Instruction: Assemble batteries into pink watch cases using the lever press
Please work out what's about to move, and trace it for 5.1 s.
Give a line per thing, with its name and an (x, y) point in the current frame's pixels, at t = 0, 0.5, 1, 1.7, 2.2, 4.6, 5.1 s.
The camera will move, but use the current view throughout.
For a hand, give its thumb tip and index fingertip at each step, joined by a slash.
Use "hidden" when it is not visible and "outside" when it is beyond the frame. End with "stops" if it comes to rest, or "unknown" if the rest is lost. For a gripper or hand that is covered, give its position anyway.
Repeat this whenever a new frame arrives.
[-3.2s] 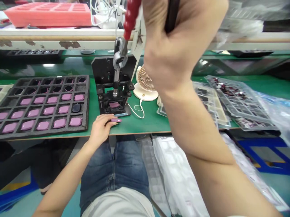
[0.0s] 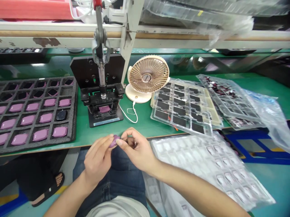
black tweezers: (133, 142) (138, 123) (135, 129) (132, 136) hidden (173, 119) (135, 149)
pink watch case: (114, 141) (106, 135) (95, 130) hidden hidden hidden hidden
pink watch case: (105, 109) (105, 109) (105, 109) (125, 123) (41, 114) hidden hidden
left hand: (111, 144)/(117, 139) (104, 136)/(109, 130) (94, 132)/(98, 125) (100, 115)/(108, 108) (110, 119)/(108, 110) (43, 99)/(49, 97) unknown
right hand: (117, 140)/(121, 139) (124, 120)/(121, 115) (108, 110)/(103, 107) (128, 127)/(123, 118) (44, 116)/(50, 113) (132, 96)/(121, 98) (145, 143)/(126, 146)

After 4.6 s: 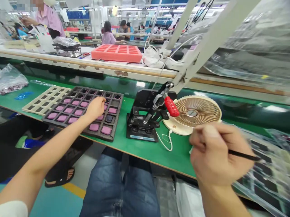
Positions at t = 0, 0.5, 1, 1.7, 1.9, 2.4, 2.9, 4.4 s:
black tweezers: (236, 154) (175, 175) (182, 181) (172, 181) (171, 180) (168, 182) (165, 184) (162, 187)
pink watch case: hidden hidden (121, 127) (138, 155) (137, 154) (139, 157) (142, 160) (141, 161)
right hand: (195, 126)/(183, 125) (189, 173)/(163, 169) (165, 171)/(163, 164) (153, 171)/(158, 166) (153, 170)/(157, 166) (150, 169)/(153, 164) (149, 171)/(150, 165) (146, 173)/(148, 166)

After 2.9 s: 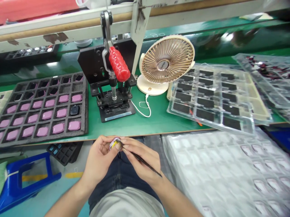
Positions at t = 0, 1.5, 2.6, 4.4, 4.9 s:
black tweezers: (141, 160) (140, 163) (173, 126) (214, 62) (255, 72)
left hand: (121, 143)/(115, 141) (121, 143)/(116, 142) (117, 137)/(118, 133) unknown
right hand: (127, 151)/(123, 148) (126, 152)/(122, 149) (153, 117)/(151, 113) (199, 74)/(202, 72) (222, 77)/(212, 79)

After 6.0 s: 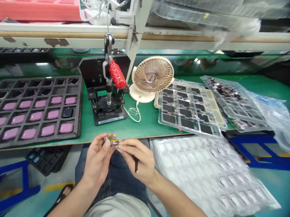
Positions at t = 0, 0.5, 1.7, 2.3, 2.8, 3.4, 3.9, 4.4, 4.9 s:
black tweezers: (135, 162) (133, 151) (227, 165) (231, 158) (166, 174) (151, 172) (141, 172) (132, 175) (128, 172)
pink watch case: (111, 141) (112, 141) (111, 158) hidden hidden (125, 159) (122, 157) (121, 156) (120, 158)
pink watch back cover: hidden hidden hidden hidden (152, 165) (131, 160) (123, 157) (121, 156) (120, 156)
left hand: (109, 140)/(107, 135) (111, 144)/(108, 136) (109, 153)/(107, 145) unknown
right hand: (122, 150)/(118, 148) (116, 149)/(117, 146) (214, 153)/(209, 162) (225, 152)/(231, 154) (159, 164)/(156, 167) (131, 167)/(132, 159) (126, 166)/(126, 157) (126, 165)/(122, 156) (123, 163)/(122, 162)

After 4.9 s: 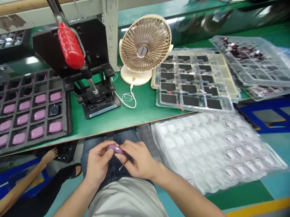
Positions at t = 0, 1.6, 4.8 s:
pink watch case: (115, 149) (94, 129) hidden
pink watch back cover: (115, 148) (94, 128) hidden
left hand: (114, 149)/(113, 143) (93, 130)/(96, 123) (46, 107)/(51, 99)

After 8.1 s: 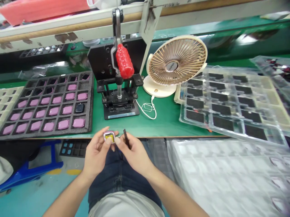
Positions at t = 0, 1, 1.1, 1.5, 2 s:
black tweezers: (127, 140) (141, 157) (141, 157) (141, 162) (143, 156)
pink watch case: (109, 137) (117, 141) (117, 141) (118, 141) (117, 138)
left hand: (110, 139)/(108, 128) (121, 139)/(120, 133) (121, 140)/(120, 133) (121, 139)/(120, 133) (117, 136)/(118, 127)
right hand: (117, 137)/(124, 146) (126, 149)/(122, 144) (127, 150)/(123, 144) (128, 151)/(123, 147) (131, 149)/(128, 147)

